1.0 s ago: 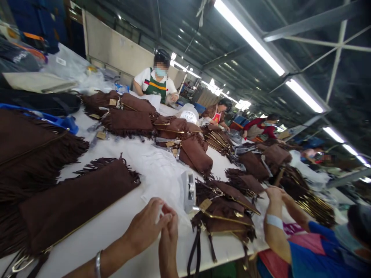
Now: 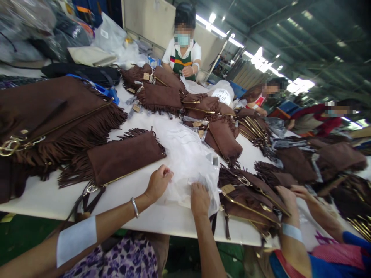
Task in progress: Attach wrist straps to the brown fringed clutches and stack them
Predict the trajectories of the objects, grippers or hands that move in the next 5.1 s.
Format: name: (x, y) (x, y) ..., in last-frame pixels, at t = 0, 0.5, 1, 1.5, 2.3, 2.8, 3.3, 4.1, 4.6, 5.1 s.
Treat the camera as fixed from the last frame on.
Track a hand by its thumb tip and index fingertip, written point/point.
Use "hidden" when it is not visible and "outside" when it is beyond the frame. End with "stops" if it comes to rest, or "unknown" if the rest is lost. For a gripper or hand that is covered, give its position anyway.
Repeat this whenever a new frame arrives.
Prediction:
small clear plastic sleeve: hidden hidden (192, 201) (138, 211) (63, 235) (67, 232) (70, 230) (52, 235) (70, 225) (77, 225)
left hand: (171, 173)/(170, 175) (193, 196)/(202, 188) (190, 187)/(192, 194) (134, 203)/(133, 207) (33, 245)/(51, 243) (59, 211)/(57, 211) (70, 236)/(76, 230) (48, 235)/(49, 241) (62, 229)/(58, 240) (68, 233)/(62, 238)
right hand: (195, 189)/(192, 186) (198, 184)/(197, 186) (190, 207)/(190, 211) (137, 219)/(140, 213) (82, 224)/(88, 236) (89, 203)/(88, 210) (72, 221)/(86, 228) (82, 198)/(96, 202) stops

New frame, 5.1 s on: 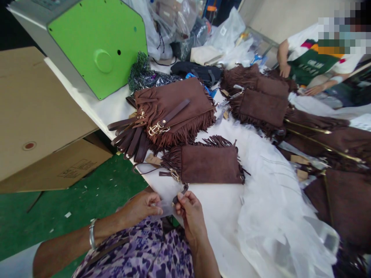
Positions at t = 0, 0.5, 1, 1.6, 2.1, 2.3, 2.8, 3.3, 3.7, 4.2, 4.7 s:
small clear plastic sleeve: (166, 208) (168, 207) (172, 209) (176, 208) (181, 200) (182, 199) (186, 198) (185, 198) (183, 199) (177, 197) (180, 193)
left hand: (161, 212)/(156, 210) (165, 210)/(157, 211) (173, 208)/(168, 212) (185, 197)/(181, 204) (185, 190)/(182, 197) (185, 191)/(184, 190) (189, 186)/(187, 189) (189, 190)/(186, 194) (188, 194)/(184, 196) (182, 191)/(180, 189) (183, 191)/(180, 191)
right hand: (180, 194)/(184, 202) (180, 194)/(183, 201) (182, 195)/(184, 204) (186, 200)/(184, 206) (190, 194)/(188, 204) (190, 194)/(188, 204) (195, 190)/(190, 198) (193, 189)/(190, 197) (197, 191)/(192, 191) (187, 191)/(184, 193) (185, 189)/(183, 189)

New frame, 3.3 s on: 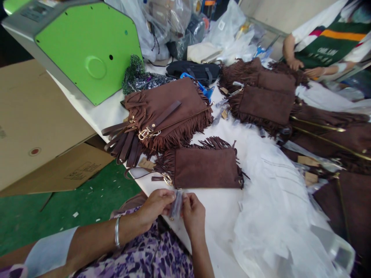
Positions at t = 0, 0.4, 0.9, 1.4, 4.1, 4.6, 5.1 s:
small clear plastic sleeve: (176, 205) (174, 205) (168, 203) (171, 199) hidden hidden (167, 209)
left hand: (179, 196)/(177, 200) (179, 200)/(176, 202) (173, 197)/(171, 195) (174, 197)/(171, 197) unknown
right hand: (185, 194)/(182, 202) (189, 197)/(185, 197) (179, 197)/(176, 199) (176, 195)/(175, 195) outside unknown

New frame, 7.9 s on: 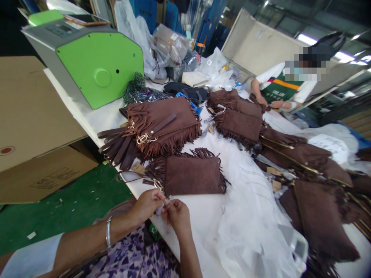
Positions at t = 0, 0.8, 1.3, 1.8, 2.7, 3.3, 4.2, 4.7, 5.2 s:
small clear plastic sleeve: (162, 206) (160, 208) (159, 210) (161, 208) (162, 206) (166, 203) (160, 198) stops
left hand: (163, 203)/(164, 202) (166, 202)/(166, 204) (169, 200)/(167, 203) (169, 200)/(164, 201) (168, 200)/(166, 205) (162, 201)/(165, 203) (150, 187)/(157, 180) (150, 187)/(151, 186) (179, 197)/(182, 192)
right hand: (166, 200)/(166, 209) (166, 199)/(167, 206) (167, 200)/(169, 206) (167, 199)/(171, 205) (171, 199)/(169, 206) (168, 198)/(166, 206) (176, 206)/(176, 200) (167, 181)/(170, 171) (233, 247)/(235, 229)

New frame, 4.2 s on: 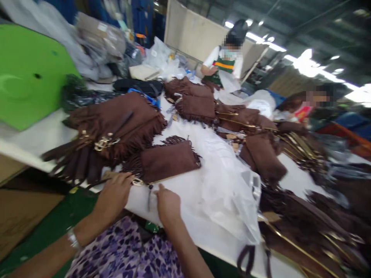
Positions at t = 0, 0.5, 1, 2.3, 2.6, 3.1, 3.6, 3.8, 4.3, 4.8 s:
long clear plastic sleeve: hidden hidden hidden (232, 198) (220, 198) (154, 204) (120, 222) (108, 230) (77, 254) (75, 258)
left hand: (126, 187)/(133, 179) (126, 187)/(129, 187) (158, 184)/(160, 179) (216, 198)/(219, 200) (198, 201)/(198, 206) (152, 201)/(152, 199) (104, 239)/(103, 234) (85, 244)/(85, 248) outside outside
right hand: (159, 193)/(159, 189) (144, 176)/(144, 166) (213, 202)/(211, 189) (243, 197)/(239, 189) (230, 205)/(227, 197) (153, 208)/(153, 190) (139, 204)/(141, 205) (127, 214)/(131, 219) (120, 217)/(125, 220) (122, 219)/(130, 230)

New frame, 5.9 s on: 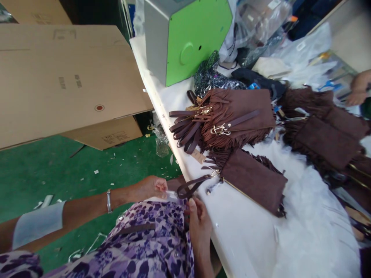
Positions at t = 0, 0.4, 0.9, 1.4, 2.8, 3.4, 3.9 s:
long clear plastic sleeve: (164, 196) (158, 190) (157, 189) (171, 186) (161, 191) (173, 185) (178, 188)
left hand: (168, 197)/(165, 196) (168, 185)/(162, 191) (174, 176)/(174, 181) (180, 180)/(178, 185) (181, 182)/(178, 189) (183, 182)/(182, 184) (187, 184)/(184, 191)
right hand: (191, 200)/(190, 199) (191, 181)/(186, 178) (190, 178)/(188, 179) (188, 179)/(187, 181) (201, 177)/(201, 178) (197, 179)/(196, 180) (195, 180)/(187, 182)

